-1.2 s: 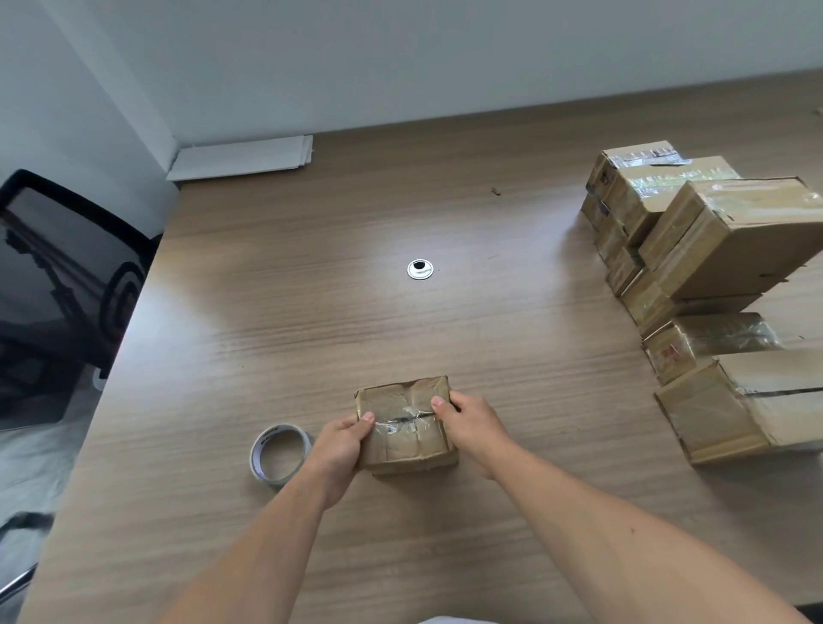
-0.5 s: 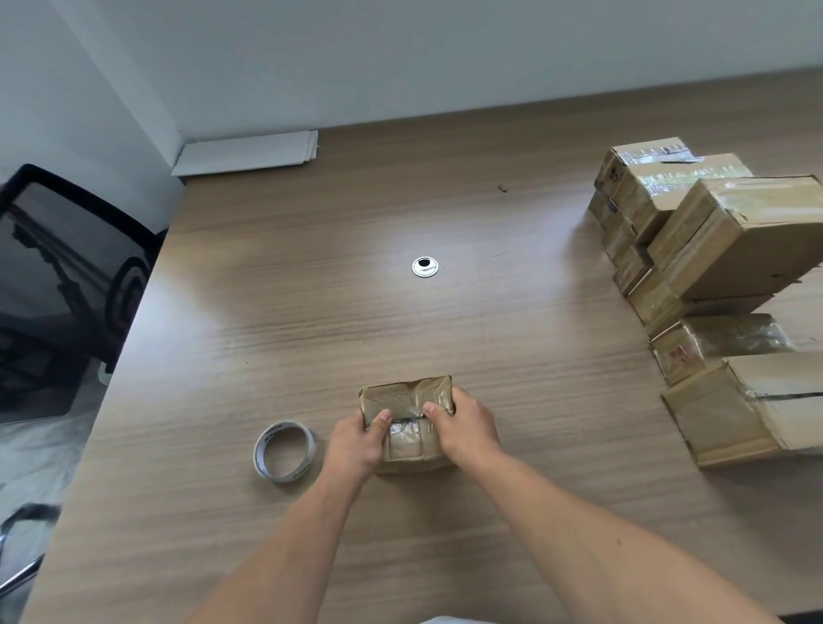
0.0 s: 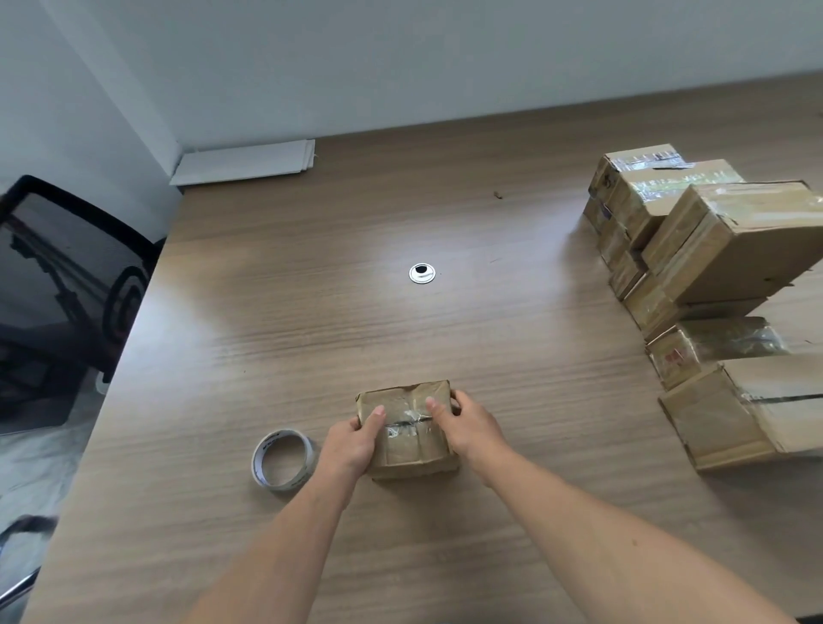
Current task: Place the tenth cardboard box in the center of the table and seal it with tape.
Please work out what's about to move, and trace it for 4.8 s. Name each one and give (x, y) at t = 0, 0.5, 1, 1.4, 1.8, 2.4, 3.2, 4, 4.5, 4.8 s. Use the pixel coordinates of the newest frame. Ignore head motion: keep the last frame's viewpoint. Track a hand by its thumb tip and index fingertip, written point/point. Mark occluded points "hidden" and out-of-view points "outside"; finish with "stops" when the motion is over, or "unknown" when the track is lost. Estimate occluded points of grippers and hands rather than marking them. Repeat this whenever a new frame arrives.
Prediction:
small taped cardboard box: (408, 428) (407, 428) (408, 430) (419, 409) (411, 400) (406, 424) stops
left hand: (385, 409)/(388, 430) (385, 413)/(382, 428) (377, 424)/(391, 433) (376, 413)/(393, 417) (377, 371)/(398, 382) (381, 401)/(385, 422) (385, 395)/(383, 426) (387, 395)/(384, 425) (376, 399)/(392, 415) (365, 413)/(385, 416)
right hand: (424, 401)/(434, 403) (428, 409)/(431, 408) (435, 413)/(425, 408) (456, 383)/(442, 396) (424, 376)/(432, 382) (424, 393)/(426, 412) (414, 391)/(427, 421) (419, 394)/(423, 420) (426, 394)/(415, 412) (421, 393)/(456, 379)

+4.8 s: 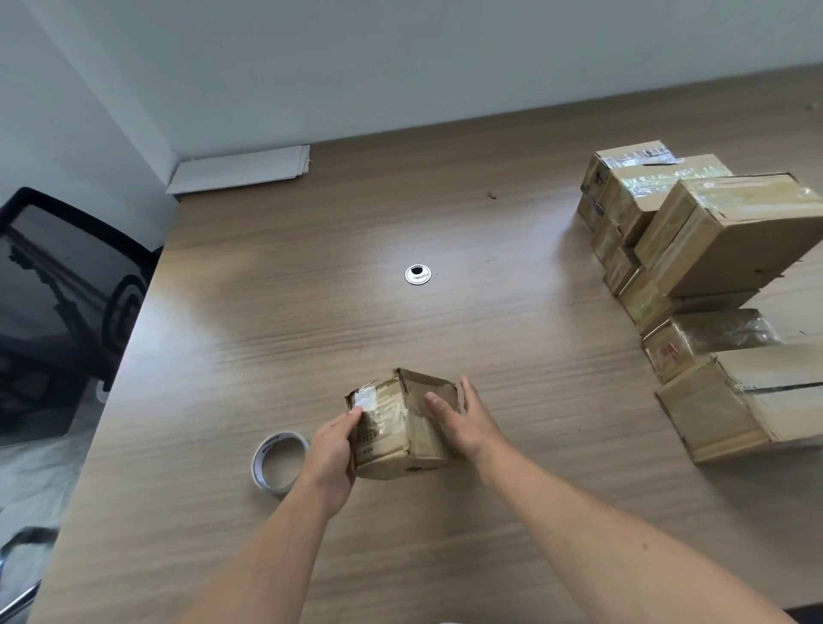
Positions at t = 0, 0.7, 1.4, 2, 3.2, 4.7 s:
small taped cardboard box: (403, 423) (415, 427) (413, 436) (418, 447) (461, 479) (608, 465)
left hand: (364, 414)/(383, 416) (407, 413)/(388, 417) (389, 419)/(380, 446) (377, 422)/(387, 433) (406, 474)/(418, 458) (564, 503)/(550, 450)
right hand: (417, 392)/(453, 378) (414, 409)/(456, 411) (439, 406)/(447, 419) (462, 408)/(451, 422) (505, 452)/(490, 466) (679, 455)/(647, 438)

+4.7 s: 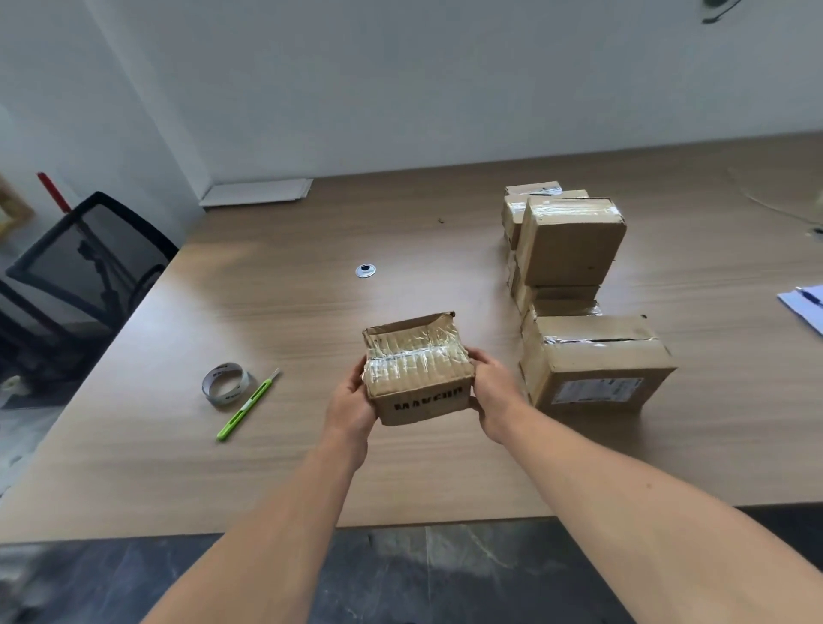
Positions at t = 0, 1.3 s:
small taped cardboard box: (418, 368) (607, 323)
left hand: (379, 386)/(380, 355) (546, 328)/(558, 317)
right hand: (471, 368)/(450, 354) (705, 312)/(650, 331)

